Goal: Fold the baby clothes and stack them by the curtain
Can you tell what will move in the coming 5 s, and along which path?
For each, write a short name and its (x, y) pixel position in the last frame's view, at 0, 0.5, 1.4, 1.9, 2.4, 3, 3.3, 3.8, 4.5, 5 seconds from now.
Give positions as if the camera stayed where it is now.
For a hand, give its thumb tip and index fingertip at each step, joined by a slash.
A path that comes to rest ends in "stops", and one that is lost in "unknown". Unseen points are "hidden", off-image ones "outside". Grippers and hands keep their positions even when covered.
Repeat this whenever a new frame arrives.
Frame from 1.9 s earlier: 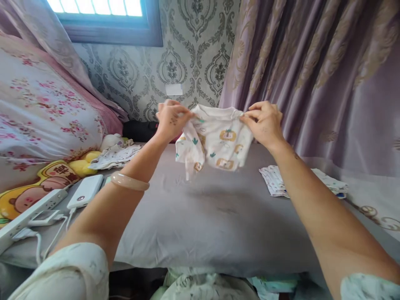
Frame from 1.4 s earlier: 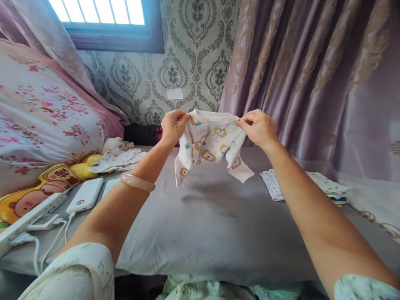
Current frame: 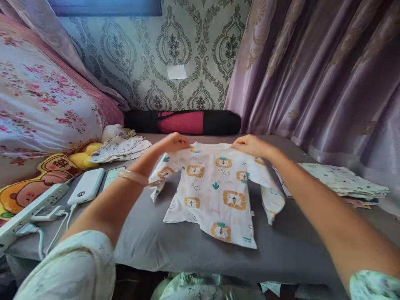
white lion-print baby shirt: (214, 190) (211, 189) (207, 176) (205, 172) (205, 173) (204, 174) (204, 174) (205, 173) (204, 173) (205, 170)
left hand: (189, 146)/(189, 148) (195, 153)/(193, 156) (192, 146)/(194, 145) (228, 159)/(228, 155) (227, 158)/(227, 154) (231, 159)/(229, 154) (231, 161)/(229, 155) (227, 162)/(226, 153) (231, 160)/(228, 154) (239, 201)/(235, 198)
right hand: (232, 146)/(232, 150) (227, 158)/(228, 159) (226, 142)/(225, 150) (228, 151)/(229, 153) (254, 162)/(256, 164) (270, 163)/(271, 163) (268, 160)/(267, 158) (224, 154)/(224, 152) (249, 156)/(251, 154) (231, 164)/(230, 164)

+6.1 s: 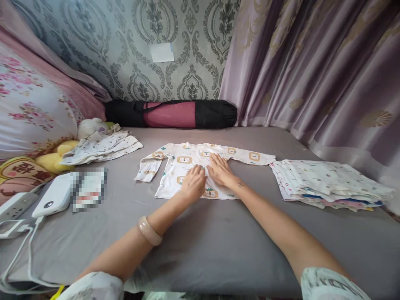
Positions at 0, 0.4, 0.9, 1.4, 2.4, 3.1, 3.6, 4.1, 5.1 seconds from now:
left hand: (206, 179)/(205, 174) (181, 183)/(178, 173) (179, 185)/(174, 173) (179, 184)/(175, 172) (145, 167)/(137, 168) (123, 146)/(129, 143) (132, 154)/(132, 152) unknown
right hand: (210, 166)/(211, 156) (206, 163)/(211, 157) (201, 151)/(206, 146) (182, 154)/(184, 147) (171, 148)/(170, 145) (171, 150)/(172, 145) (164, 153)/(168, 147) (165, 155)/(167, 153) (171, 150)/(170, 145)

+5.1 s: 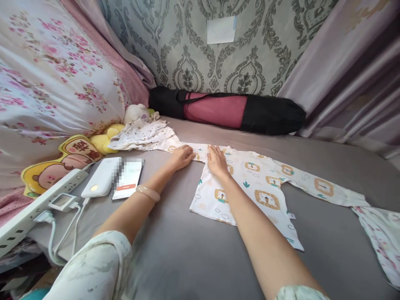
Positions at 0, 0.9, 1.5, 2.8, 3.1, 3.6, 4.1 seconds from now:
white lion-print baby shirt: (242, 187) (234, 185) (241, 188) (237, 188) (229, 182) (234, 185) (237, 185)
left hand: (192, 153)/(192, 151) (209, 168)/(209, 158) (236, 196)/(232, 179) (225, 206)/(221, 177) (229, 203)/(225, 177) (277, 172)/(278, 170) (287, 184)/(279, 166)
right hand: (209, 154)/(208, 147) (240, 185)/(242, 173) (253, 201)/(252, 184) (326, 195)/(316, 190) (357, 208)/(348, 196) (360, 187)/(356, 185) (366, 159)/(368, 163)

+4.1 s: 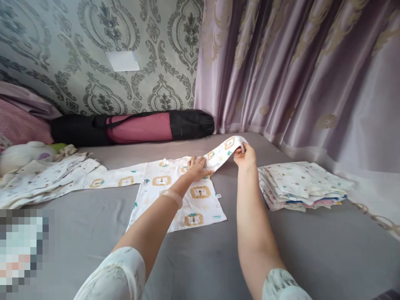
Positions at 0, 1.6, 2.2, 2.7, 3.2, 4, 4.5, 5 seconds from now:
left hand: (213, 172)/(207, 160) (168, 161)/(163, 156) (164, 168)/(166, 159) (164, 168)/(163, 161) (160, 169)/(164, 162) (177, 169)/(174, 163) (177, 170)/(168, 163) (169, 170)/(162, 162)
right hand: (241, 139)/(242, 141) (173, 164)/(171, 170) (207, 178)/(205, 171) (210, 161)/(208, 164) (205, 163)/(208, 163) (181, 170)/(178, 162) (192, 165)/(198, 158) (186, 162)/(190, 155)

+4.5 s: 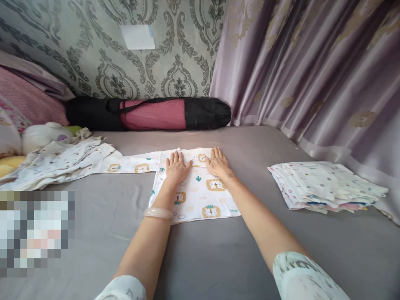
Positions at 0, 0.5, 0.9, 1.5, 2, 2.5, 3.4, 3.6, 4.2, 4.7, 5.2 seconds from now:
left hand: (191, 161)/(182, 153) (183, 160)/(176, 152) (149, 156)/(145, 154) (120, 163)/(109, 163) (116, 165)/(109, 163) (116, 168)/(104, 169) (111, 162)/(112, 164) (107, 151)/(108, 153) (150, 136)/(144, 129) (198, 155)/(205, 151) (162, 159)/(167, 148)
right hand: (206, 157)/(213, 150) (201, 153)/(204, 147) (199, 156)/(202, 148) unknown

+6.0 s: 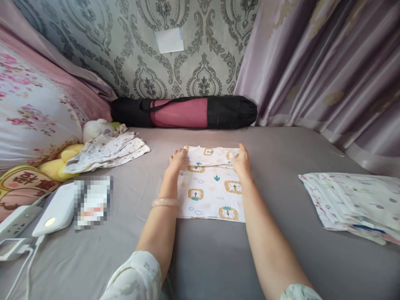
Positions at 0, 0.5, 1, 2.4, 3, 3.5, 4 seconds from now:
left hand: (183, 160)/(189, 153) (207, 157)/(205, 150) (207, 157)/(205, 150) (200, 154)/(194, 149) (195, 153)/(190, 149) (211, 159)/(208, 151) (210, 161)/(206, 152)
right hand: (236, 154)/(239, 143) (210, 159)/(208, 151) (211, 159)/(210, 151) (225, 155)/(230, 150) (230, 154)/(237, 150) (217, 157)/(218, 150) (213, 161)/(213, 152)

